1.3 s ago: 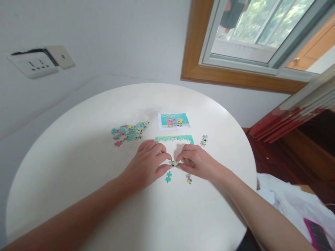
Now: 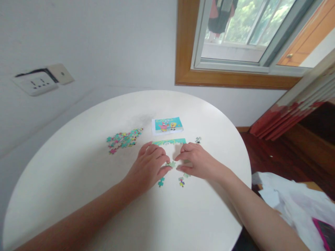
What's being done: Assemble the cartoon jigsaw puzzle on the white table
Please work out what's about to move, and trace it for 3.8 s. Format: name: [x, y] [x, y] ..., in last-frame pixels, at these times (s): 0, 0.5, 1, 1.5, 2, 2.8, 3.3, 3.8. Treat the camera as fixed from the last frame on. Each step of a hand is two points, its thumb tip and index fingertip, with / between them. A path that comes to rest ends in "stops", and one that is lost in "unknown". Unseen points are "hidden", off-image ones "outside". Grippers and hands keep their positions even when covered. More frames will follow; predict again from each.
pale green puzzle piece with black spot: [169, 165] [172, 163] [174, 162] [176, 161] stops
pale green edge puzzle piece: [173, 165] [176, 162] [178, 161] [180, 160] stops
left hand: [169, 167]/[169, 163] [174, 164]/[174, 162] [176, 164]/[176, 161] [178, 164]/[177, 160] [179, 163]/[178, 160] [179, 163]/[182, 161] [173, 157]/[182, 160] [169, 158]/[178, 162]
right hand: [180, 169]/[175, 162] [181, 164]/[178, 161] [182, 162]/[180, 160] [185, 161]/[181, 160] [192, 158]/[187, 162] stops

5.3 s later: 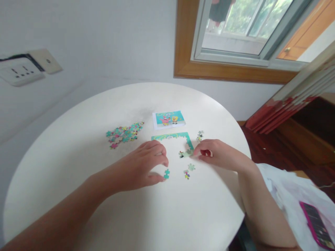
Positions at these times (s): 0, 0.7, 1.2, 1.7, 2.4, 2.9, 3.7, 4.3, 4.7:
teal puzzle piece: [166, 174] [167, 170] stops
green and black puzzle piece: [200, 137] [200, 137] [200, 135] [200, 136] [176, 151] [177, 154] stops
left hand: [162, 175]/[166, 169] [163, 168]/[166, 167] [165, 167]/[169, 166] [165, 166]/[170, 164] [167, 156]/[171, 151] [173, 153]/[172, 157] [175, 153]/[173, 155] [175, 157]/[177, 153] [176, 156]/[177, 153]
right hand: [202, 156]/[195, 159] [213, 138]/[206, 135] [204, 137]/[202, 135] [203, 136]/[201, 135] [183, 151]/[179, 150] [185, 150]/[178, 151] [188, 155]/[183, 157] [193, 146]/[186, 146] [214, 135]/[210, 129]

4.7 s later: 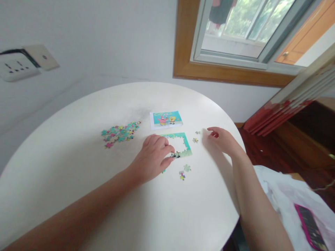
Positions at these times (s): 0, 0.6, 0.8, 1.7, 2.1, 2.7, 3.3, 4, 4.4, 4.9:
left hand: [172, 157]/[173, 154] [156, 147]/[160, 144] [155, 148]/[160, 144] [158, 152]/[164, 149] [157, 152]/[163, 149] [156, 151]/[162, 148] [157, 153]/[163, 151] stops
right hand: [210, 136]/[207, 130] [198, 142]/[197, 137] [199, 142]/[196, 141] [197, 142]/[197, 140] [202, 140]/[200, 135] [205, 134]/[201, 131] [204, 134]/[202, 133] [200, 135]/[200, 137] [199, 135]/[197, 131] [201, 134]/[199, 133]

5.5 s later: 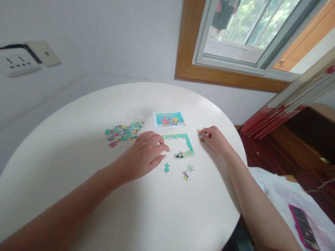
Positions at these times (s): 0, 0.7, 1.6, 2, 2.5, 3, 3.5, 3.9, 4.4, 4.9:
grey-green puzzle piece: [200, 132] [205, 135] [204, 137] [205, 136] [199, 137] [175, 153] [175, 155] stops
left hand: [163, 154]/[168, 152] [164, 155]/[169, 154] [164, 154]/[169, 152] [164, 155]/[169, 153] [166, 156]/[171, 153] [171, 155]/[173, 154] [173, 160]/[172, 152] stops
right hand: [202, 137]/[199, 135] [209, 138]/[204, 137] [210, 143]/[202, 138] [207, 143]/[205, 140] [198, 139]/[198, 138] [178, 150]/[176, 153] [177, 150]/[175, 151] [176, 152]/[174, 153] [185, 155]/[178, 157] [184, 156]/[178, 158]

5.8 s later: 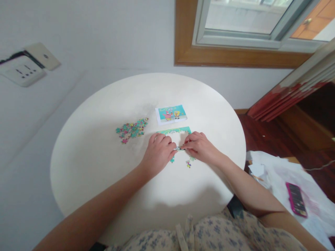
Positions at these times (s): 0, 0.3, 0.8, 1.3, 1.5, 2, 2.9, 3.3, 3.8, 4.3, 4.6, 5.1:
purple, yellow and pink puzzle piece: [188, 164] [188, 164] [188, 164] [188, 164] [188, 164] [190, 165] [183, 164] [179, 162] [179, 149] [175, 151] [171, 150] [171, 150]
left hand: [176, 151]/[174, 150] [175, 150]/[174, 150] [175, 152]/[175, 148] [164, 141]/[167, 140] [164, 142]/[167, 140] [165, 144]/[169, 142] [167, 146]/[170, 145] [168, 148]/[171, 148] [171, 149]/[177, 147] [174, 154]/[175, 147] [172, 151]/[170, 146] [172, 151]/[170, 146]
right hand: [187, 149]/[181, 150] [187, 149]/[181, 150] [186, 148]/[180, 149] [195, 143]/[187, 142] [197, 153]/[191, 153] [192, 166]/[188, 162] [186, 165]/[182, 164] [180, 163]/[179, 166] [183, 148]/[182, 146] [181, 148]/[180, 144] [192, 138]/[190, 134] [194, 137]/[191, 134]

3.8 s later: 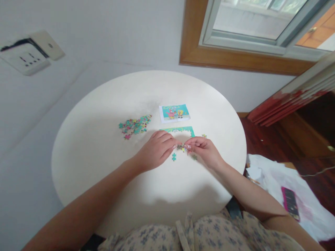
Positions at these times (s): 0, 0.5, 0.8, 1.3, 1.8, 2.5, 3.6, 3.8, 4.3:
purple, yellow and pink puzzle piece: [182, 148] [178, 149] [173, 149] [173, 149] [175, 149] [182, 148] [174, 147] [174, 147] [174, 151]
left hand: [174, 147]/[180, 146] [177, 153]/[178, 146] [174, 149]/[172, 144] [174, 150]/[173, 145] [175, 151]/[177, 145] [177, 149]/[178, 148] [174, 145]/[172, 146] [173, 145]/[171, 147] [175, 151]/[172, 151]
right hand: [186, 146]/[185, 145] [185, 147]/[183, 142] [196, 137]/[194, 133] [198, 137]/[194, 133] [196, 138]/[193, 135] [184, 154]/[185, 157] [197, 143]/[191, 144] [200, 151]/[195, 154] [204, 156]/[202, 157]

